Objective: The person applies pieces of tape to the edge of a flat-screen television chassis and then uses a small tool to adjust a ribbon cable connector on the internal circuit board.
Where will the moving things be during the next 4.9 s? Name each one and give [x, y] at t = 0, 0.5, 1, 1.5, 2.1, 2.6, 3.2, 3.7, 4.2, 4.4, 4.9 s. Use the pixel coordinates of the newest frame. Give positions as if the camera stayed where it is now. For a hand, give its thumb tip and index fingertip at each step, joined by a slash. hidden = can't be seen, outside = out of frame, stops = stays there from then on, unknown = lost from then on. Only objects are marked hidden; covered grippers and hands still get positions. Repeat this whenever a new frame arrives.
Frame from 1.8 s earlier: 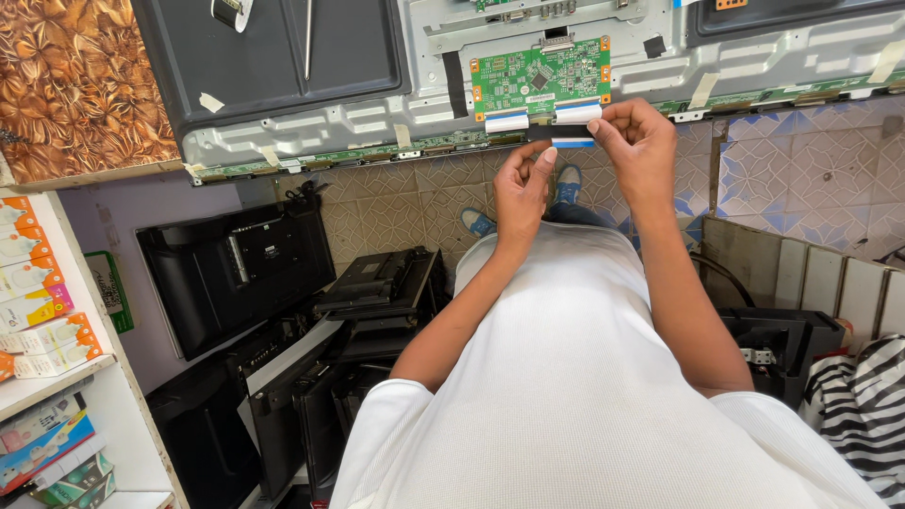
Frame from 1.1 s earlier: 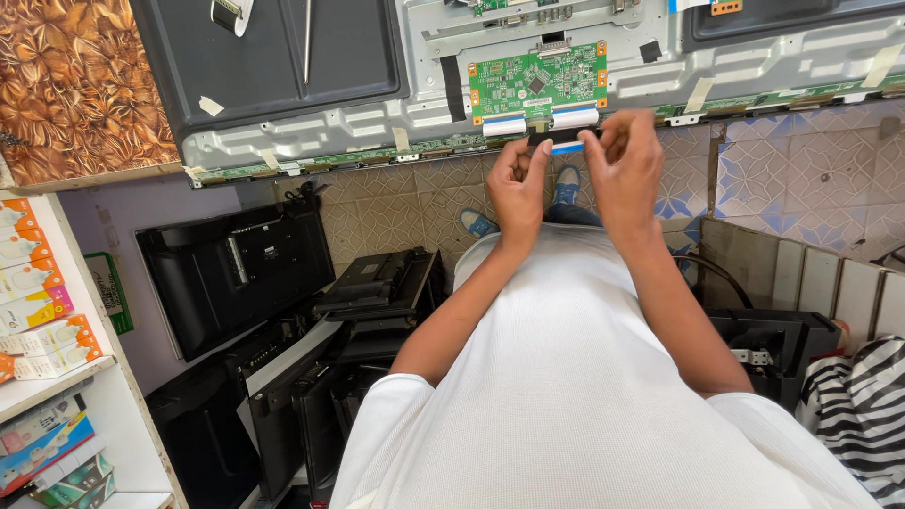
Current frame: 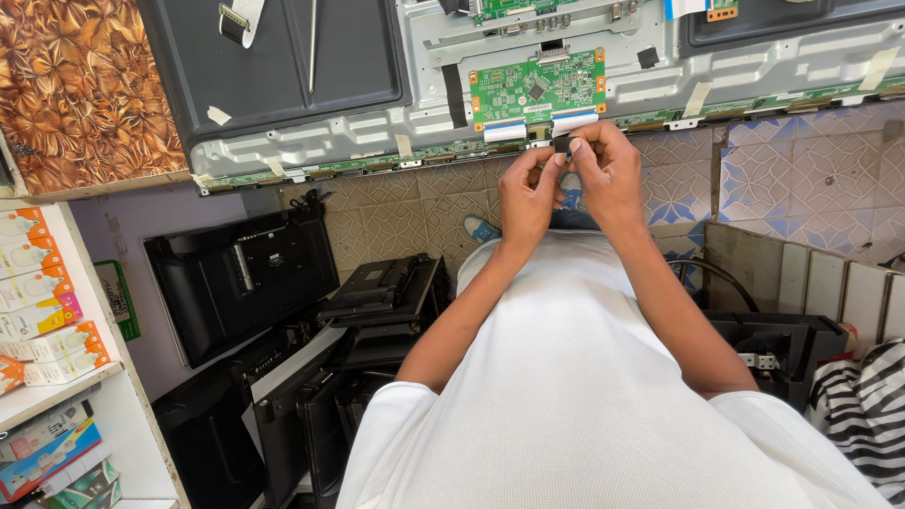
left hand: [556, 157]/[562, 154] [553, 154]/[560, 156] [554, 138]/[564, 146] stops
right hand: [576, 139]/[568, 142] [579, 137]/[569, 144] [578, 146]/[575, 141] [559, 154]/[568, 154] [567, 150]/[569, 155] stops

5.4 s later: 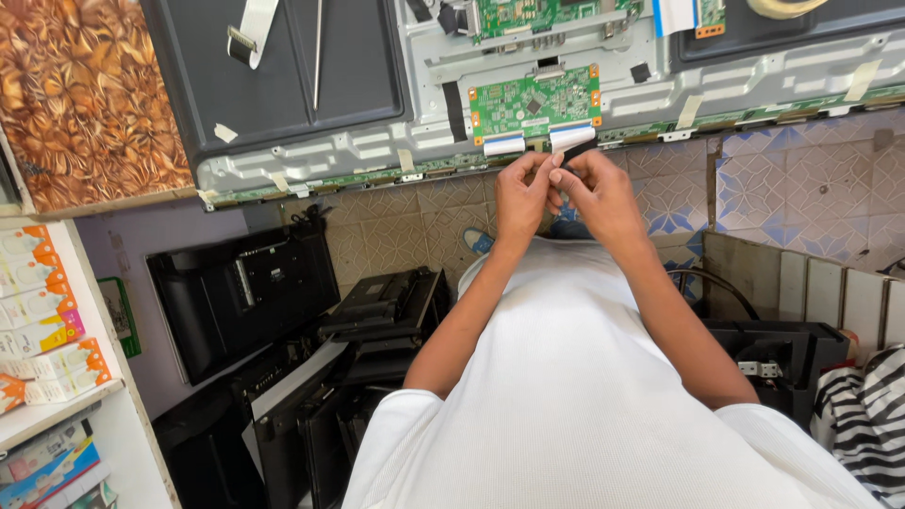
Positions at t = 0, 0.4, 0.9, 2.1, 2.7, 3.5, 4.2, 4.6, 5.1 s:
right hand: [556, 170]/[564, 174] [567, 164]/[563, 178] [568, 162]/[557, 178] [573, 161]/[565, 180] [570, 155]/[566, 167] [571, 151]/[562, 159] [566, 148]/[567, 154] stops

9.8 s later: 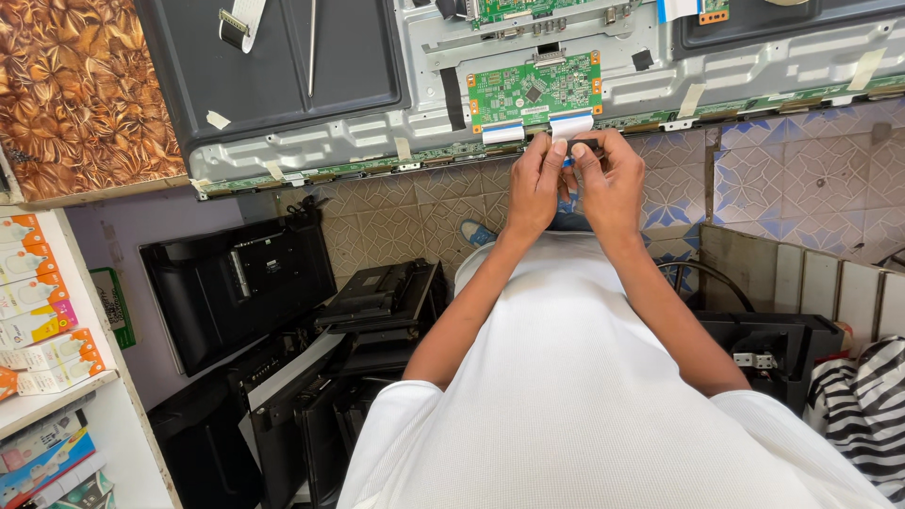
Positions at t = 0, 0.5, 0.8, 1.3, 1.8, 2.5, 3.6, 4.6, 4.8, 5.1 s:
black tape strip: [584, 144] [588, 144] [589, 142] [588, 143] [589, 143] [589, 144] [599, 133] [587, 144] stops
left hand: [556, 142]/[565, 167] [560, 143]/[568, 168] [559, 143]/[569, 168] [556, 142]/[568, 164] [550, 143]/[563, 163] [564, 145]/[575, 162] [571, 142]/[580, 131] [574, 139]/[578, 147] [573, 136]/[577, 141] [577, 137]/[580, 137]
right hand: [574, 144]/[566, 148] [585, 143]/[578, 144] [590, 142]/[582, 141] [596, 142]/[592, 143] [592, 139]/[588, 143] [569, 154]/[580, 154] [600, 136]/[593, 135] [570, 170]/[582, 143] [569, 166]/[583, 142] [585, 146]/[590, 145]

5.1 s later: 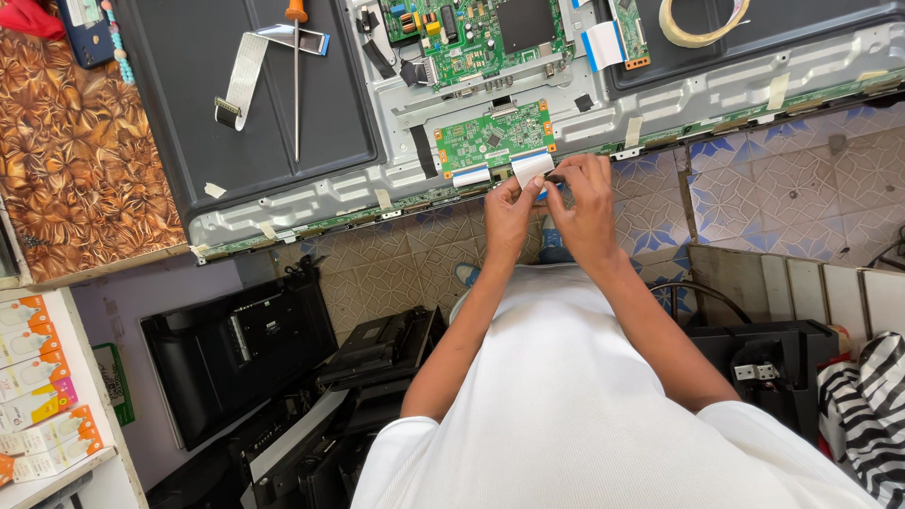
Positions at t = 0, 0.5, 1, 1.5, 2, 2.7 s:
right hand: [548, 182]/[552, 181] [546, 180]/[548, 179] [556, 169]/[553, 171] [563, 171]/[559, 171] [549, 178]/[550, 176] [548, 181]/[551, 179]

